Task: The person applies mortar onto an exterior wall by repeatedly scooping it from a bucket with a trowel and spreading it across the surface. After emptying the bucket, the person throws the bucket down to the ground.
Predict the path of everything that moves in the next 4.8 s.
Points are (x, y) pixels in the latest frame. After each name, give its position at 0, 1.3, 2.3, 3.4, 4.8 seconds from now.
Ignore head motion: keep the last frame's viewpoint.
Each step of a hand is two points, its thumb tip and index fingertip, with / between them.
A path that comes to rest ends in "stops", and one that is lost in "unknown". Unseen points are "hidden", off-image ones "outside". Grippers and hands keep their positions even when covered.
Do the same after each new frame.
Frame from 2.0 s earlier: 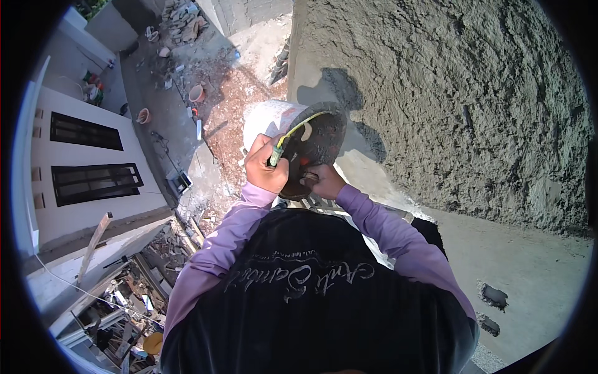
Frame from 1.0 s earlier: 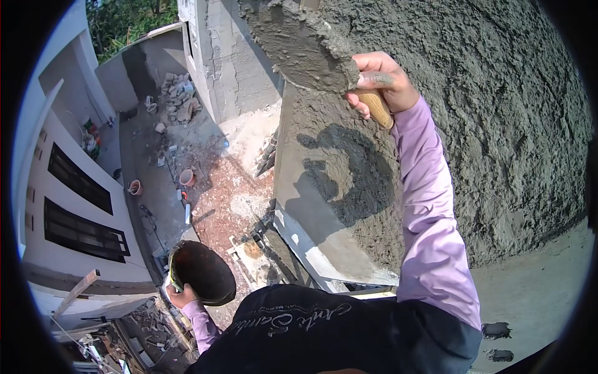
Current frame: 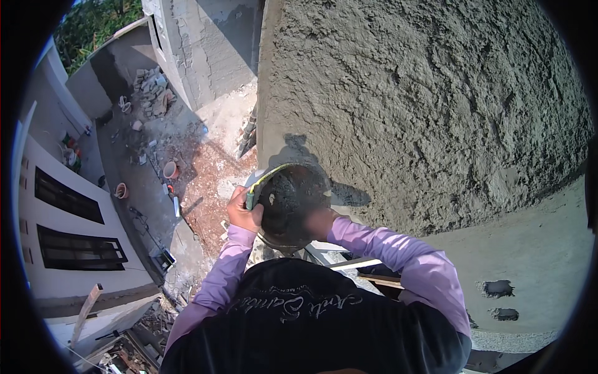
white mortar bucket with yellow handle: (288, 205) (257, 199) (212, 245) (267, 195) (305, 201)
wooden-handled steel trowel: (294, 206) (295, 204) (203, 141) hidden (306, 206)
left hand: (255, 204)/(258, 186) (249, 227)/(251, 206) (200, 263)/(191, 255) (238, 180)/(237, 165) (272, 196)/(278, 186)
right hand: (317, 226)/(314, 219) (318, 215)/(316, 209) (252, 144)/(253, 125) (271, 205)/(272, 199) (318, 227)/(319, 225)

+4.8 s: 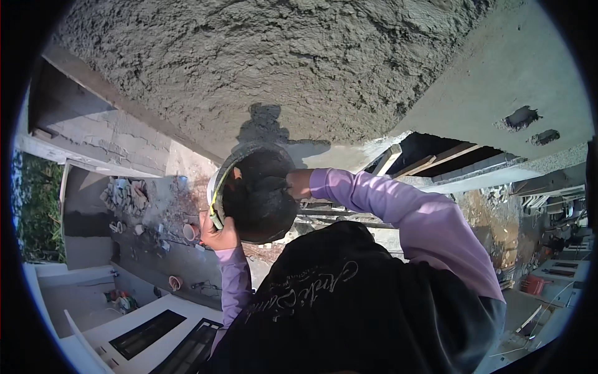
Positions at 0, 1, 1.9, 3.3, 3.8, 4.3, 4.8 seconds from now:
white mortar bucket with yellow handle: (253, 194) (229, 219) (236, 291) (315, 196) (312, 208) (294, 208) (292, 208)
wooden-handled steel trowel: (271, 185) (256, 224) (63, 226) (329, 204) (318, 204) (312, 188) (306, 210)
left hand: (225, 217)/(220, 206) (227, 244)/(213, 234) (240, 311)/(231, 315) (296, 218)/(287, 203) (304, 234)/(295, 218) (304, 238)/(295, 225) (288, 234)/(276, 228)
right hand: (295, 192)/(296, 189) (271, 224)/(272, 220) (62, 192)/(81, 185) (354, 196)/(350, 193) (336, 200)/(335, 199) (332, 186)/(331, 184) (329, 209)/(331, 208)

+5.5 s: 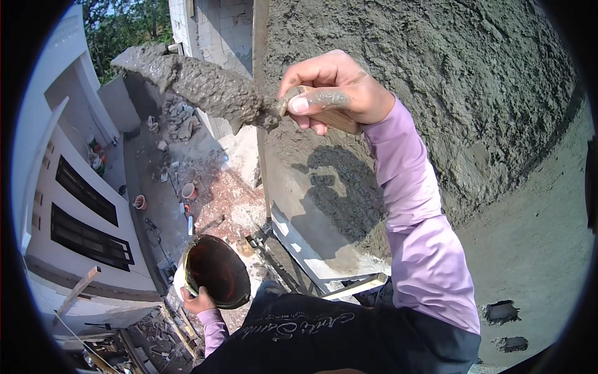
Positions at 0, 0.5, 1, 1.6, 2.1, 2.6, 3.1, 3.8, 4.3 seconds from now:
white mortar bucket with yellow handle: (214, 272) (261, 248) (311, 244) (297, 245) (296, 240) (299, 229) (287, 241) (274, 239) (282, 230)
wooden-handled steel trowel: (229, 93) (344, 235) (328, 236) (310, 237) (304, 254) (303, 240) (308, 246) (296, 252) (289, 252)
left hand: (201, 286)/(190, 277) (239, 254)/(234, 240) (285, 246)/(291, 234) (261, 246)/(267, 232) (261, 243)/(262, 230) (277, 243)/(279, 232) (268, 254)/(272, 241) (253, 251)/(253, 236) (262, 259)/(266, 246)
right hand: (291, 104)/(289, 109) (353, 258)/(352, 256) (302, 264)/(304, 258) (316, 248)/(315, 242) (328, 272)/(328, 268) (314, 255)/(315, 248) (315, 260)/(314, 256) (315, 270)/(311, 260) (295, 249)/(297, 256)

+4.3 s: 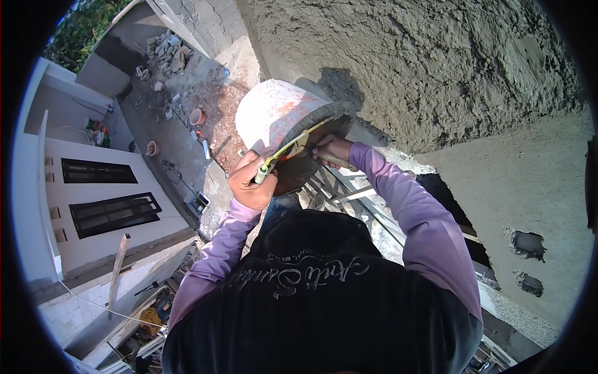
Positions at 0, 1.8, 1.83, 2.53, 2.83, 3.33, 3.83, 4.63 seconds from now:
white mortar bucket with yellow handle: (290, 129) (190, 179) (191, 174) (217, 86) (219, 72) (219, 74) (214, 67) (205, 113)
wooden-handled steel trowel: (306, 153) outside outside (244, 107) (248, 105) (263, 66) (236, 64) (184, 64)
left hand: (271, 171)/(272, 154) (178, 194)/(176, 191) (179, 187)/(177, 185) (190, 104)/(188, 88) (193, 94)/(192, 79) (196, 90)/(194, 73) (200, 90)/(199, 72) (184, 131)/(177, 125)
right hand: (312, 148)/(316, 157) outside outside (256, 110)/(253, 104) (260, 107)/(261, 105) (273, 83)/(279, 79) (267, 74)/(273, 68) (207, 73)/(214, 60)

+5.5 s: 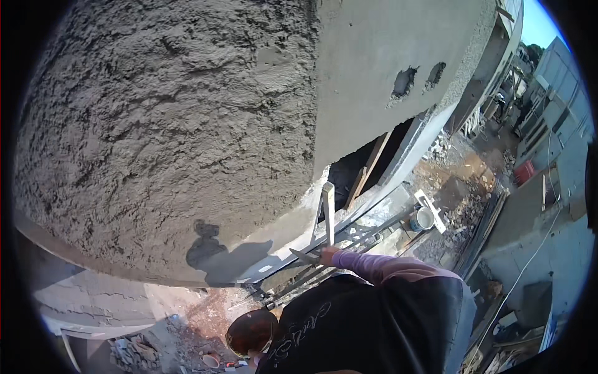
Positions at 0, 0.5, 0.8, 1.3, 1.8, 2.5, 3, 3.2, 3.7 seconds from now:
white mortar bucket with yellow handle: (252, 334) (267, 286) (388, 222) hidden hidden hidden hidden hidden hidden
wooden-handled steel trowel: (307, 257) (392, 269) (402, 270) (414, 281) (371, 241) (397, 246) (426, 250) (433, 222) (430, 236)
left hand: (253, 346)/(249, 349) (258, 278)/(253, 274) (382, 219)/(382, 213) (396, 201)/(396, 184) (266, 303)/(260, 299) (301, 254)/(297, 247) (314, 274)/(307, 270) (364, 232)/(360, 222) (334, 269)/(329, 270)
right hand: (317, 258)/(322, 253) (393, 268)/(399, 271) (407, 274)/(410, 278) (417, 278)/(421, 281) (375, 243)/(382, 239) (400, 250)/(405, 254) (429, 251)/(434, 255) (435, 224)/(439, 230) (427, 230)/(428, 240)

